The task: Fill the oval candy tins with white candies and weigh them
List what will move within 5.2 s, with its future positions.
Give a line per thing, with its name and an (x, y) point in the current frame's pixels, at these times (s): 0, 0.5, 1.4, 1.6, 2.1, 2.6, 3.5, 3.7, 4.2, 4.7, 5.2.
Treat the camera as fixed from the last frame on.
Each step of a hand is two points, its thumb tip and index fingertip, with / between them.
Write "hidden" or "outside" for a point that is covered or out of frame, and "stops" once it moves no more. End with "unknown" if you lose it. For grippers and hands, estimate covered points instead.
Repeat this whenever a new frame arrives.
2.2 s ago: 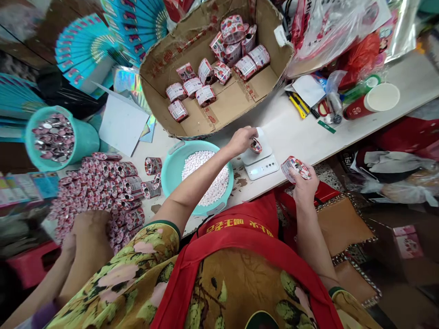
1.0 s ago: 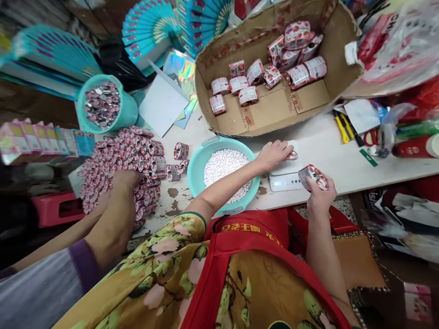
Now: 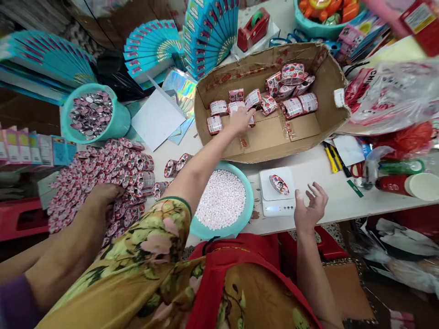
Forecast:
oval red-and-white candy tin: (248, 119) (254, 155) (239, 218) (236, 214) (226, 203) (235, 201) (235, 202) (236, 201) (248, 205) (252, 214) (246, 212)
left hand: (250, 126)/(254, 112) (257, 158)/(255, 144) (229, 214)/(227, 213) (225, 199)/(221, 204) (211, 189)/(216, 194) (221, 181)/(220, 192) (225, 182)/(228, 191) (223, 183)/(228, 188) (214, 180)/(218, 182) (227, 198)/(224, 201) (245, 218)/(244, 216)
right hand: (299, 193)/(309, 186) (253, 201)/(274, 181) (233, 227)/(237, 213) (230, 224)/(233, 210) (219, 213)/(221, 203) (224, 207)/(227, 198) (226, 207)/(231, 201) (226, 208)/(231, 202) (238, 213)/(245, 200) (243, 222)/(250, 210) (238, 214)/(242, 203)

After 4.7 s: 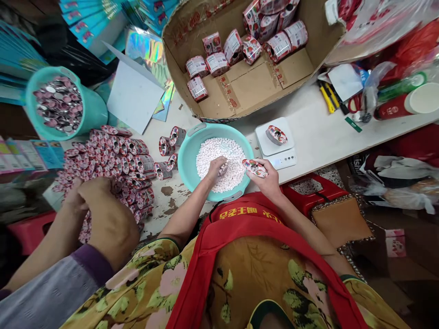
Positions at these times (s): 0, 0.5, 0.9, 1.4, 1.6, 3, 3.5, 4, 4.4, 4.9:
oval red-and-white candy tin: (276, 135) (276, 135) (276, 135) (276, 135) (276, 135) (277, 138) (259, 121) (200, 125) (165, 128) (165, 128)
oval red-and-white candy tin: (255, 168) (249, 166) (271, 167) (315, 172) (318, 170) (320, 170) (297, 147) (278, 134) stops
oval red-and-white candy tin: (278, 47) (278, 47) (278, 47) (278, 47) (278, 47) (278, 47) (278, 47) (278, 47) (281, 43) (267, 96)
left hand: (228, 159)/(226, 163) (248, 165)/(247, 164) (245, 150)/(238, 155) (281, 138)/(278, 135) (282, 133)/(278, 133) (280, 135)/(279, 135) (253, 127)/(254, 126) unknown
right hand: (247, 174)/(252, 162) (241, 168)/(244, 157) (264, 172)/(270, 161) (309, 170)/(318, 166) (311, 167)/(320, 164) (315, 167)/(323, 164) (290, 149)/(300, 141) (287, 78)/(298, 60) (276, 45)/(282, 54) unknown

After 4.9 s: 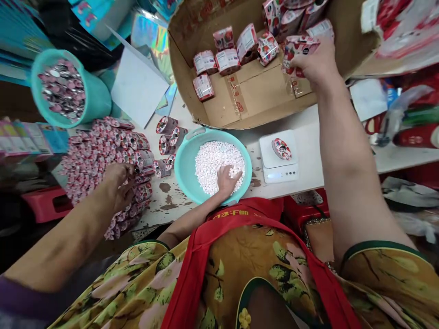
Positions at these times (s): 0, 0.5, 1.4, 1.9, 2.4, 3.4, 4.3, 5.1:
oval red-and-white candy tin: (277, 106) (250, 173) (226, 170) (226, 171) (228, 170) (230, 177) (276, 188) (315, 192)
left hand: (238, 173)/(232, 169) (220, 157)/(221, 164) (216, 154)/(215, 162) (218, 150)/(216, 159) (221, 149)/(218, 160) (205, 144)/(207, 155) (248, 160)/(242, 160) (284, 154)/(285, 150)

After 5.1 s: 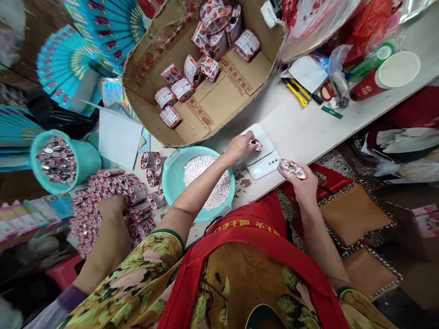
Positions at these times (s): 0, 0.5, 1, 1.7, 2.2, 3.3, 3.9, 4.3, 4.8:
oval red-and-white candy tin: (254, 144) (254, 144) (252, 143) (270, 114) stops
oval red-and-white candy tin: (292, 169) (296, 172) (292, 170) (266, 149) (259, 143) (259, 143) (259, 143) (259, 143) (289, 127)
left hand: (254, 146)/(254, 142) (232, 136)/(231, 137) (252, 137)/(245, 146) (266, 120)/(265, 124) (237, 127)/(237, 138) (264, 145)/(257, 140) (264, 143)/(260, 143) (238, 67)/(237, 75) (250, 45)/(248, 37)
right hand: (283, 172)/(291, 162) (285, 173)/(295, 164) (282, 172)/(291, 162) (260, 153)/(264, 143) (279, 156)/(286, 148) (288, 167)/(292, 163) (284, 165)/(287, 161) (271, 154)/(278, 144) (284, 129)/(291, 121)

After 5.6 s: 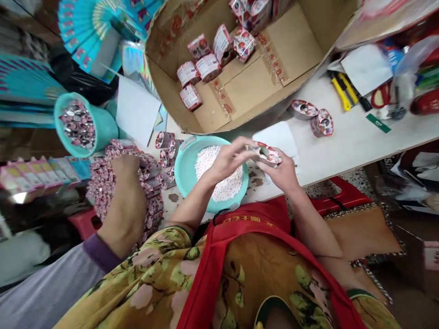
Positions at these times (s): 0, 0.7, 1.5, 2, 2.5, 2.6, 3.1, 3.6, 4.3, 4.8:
oval red-and-white candy tin: (267, 154) (245, 186) (223, 177) (223, 174) (221, 175) (221, 175) (219, 175) (231, 175) (275, 144) (275, 144)
left hand: (240, 146)/(240, 147) (234, 168)/(233, 171) (202, 159)/(205, 162) (201, 156)/(205, 163) (203, 155)/(205, 159) (203, 156)/(205, 159) (193, 156)/(200, 161) (188, 154)/(194, 159) (238, 182)/(236, 183) (217, 165)/(219, 172)
right hand: (257, 163)/(263, 149) (237, 192)/(243, 180) (223, 183)/(223, 175) (222, 180)/(222, 172) (219, 180)/(218, 171) (219, 180)/(218, 172) (214, 181)/(215, 173) (224, 181)/(229, 166) (297, 146)/(305, 136) (244, 51)/(251, 37)

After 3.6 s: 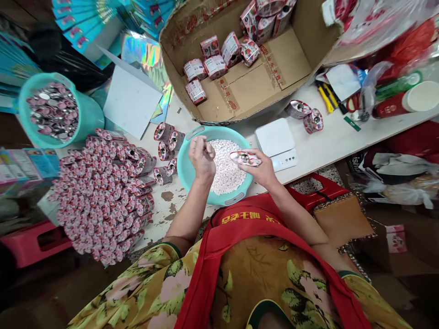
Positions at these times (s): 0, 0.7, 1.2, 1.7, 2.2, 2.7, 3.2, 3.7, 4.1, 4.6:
oval red-and-white candy tin: (246, 159) (279, 136) stops
oval red-and-white candy tin: (250, 51) (250, 51) (250, 51) (257, 46) (240, 146) (223, 164) (222, 162) (224, 160) (226, 161) (241, 161)
left hand: (206, 137)/(210, 144) (243, 173)/(241, 175) (224, 156)/(225, 163) (216, 154)/(219, 158) (210, 152)/(214, 156) (194, 147)/(201, 153) (200, 141)/(204, 152) (198, 136)/(209, 150) (197, 134)/(210, 145) (206, 125)/(213, 134)
right hand: (241, 164)/(244, 152) (301, 135)/(306, 128) (255, 55)/(260, 45) (256, 35)/(257, 46) (251, 127)/(239, 136) (218, 172)/(217, 162) (217, 168)/(216, 159) (218, 167)/(218, 157) (218, 167)/(218, 157) (236, 169)/(237, 156)

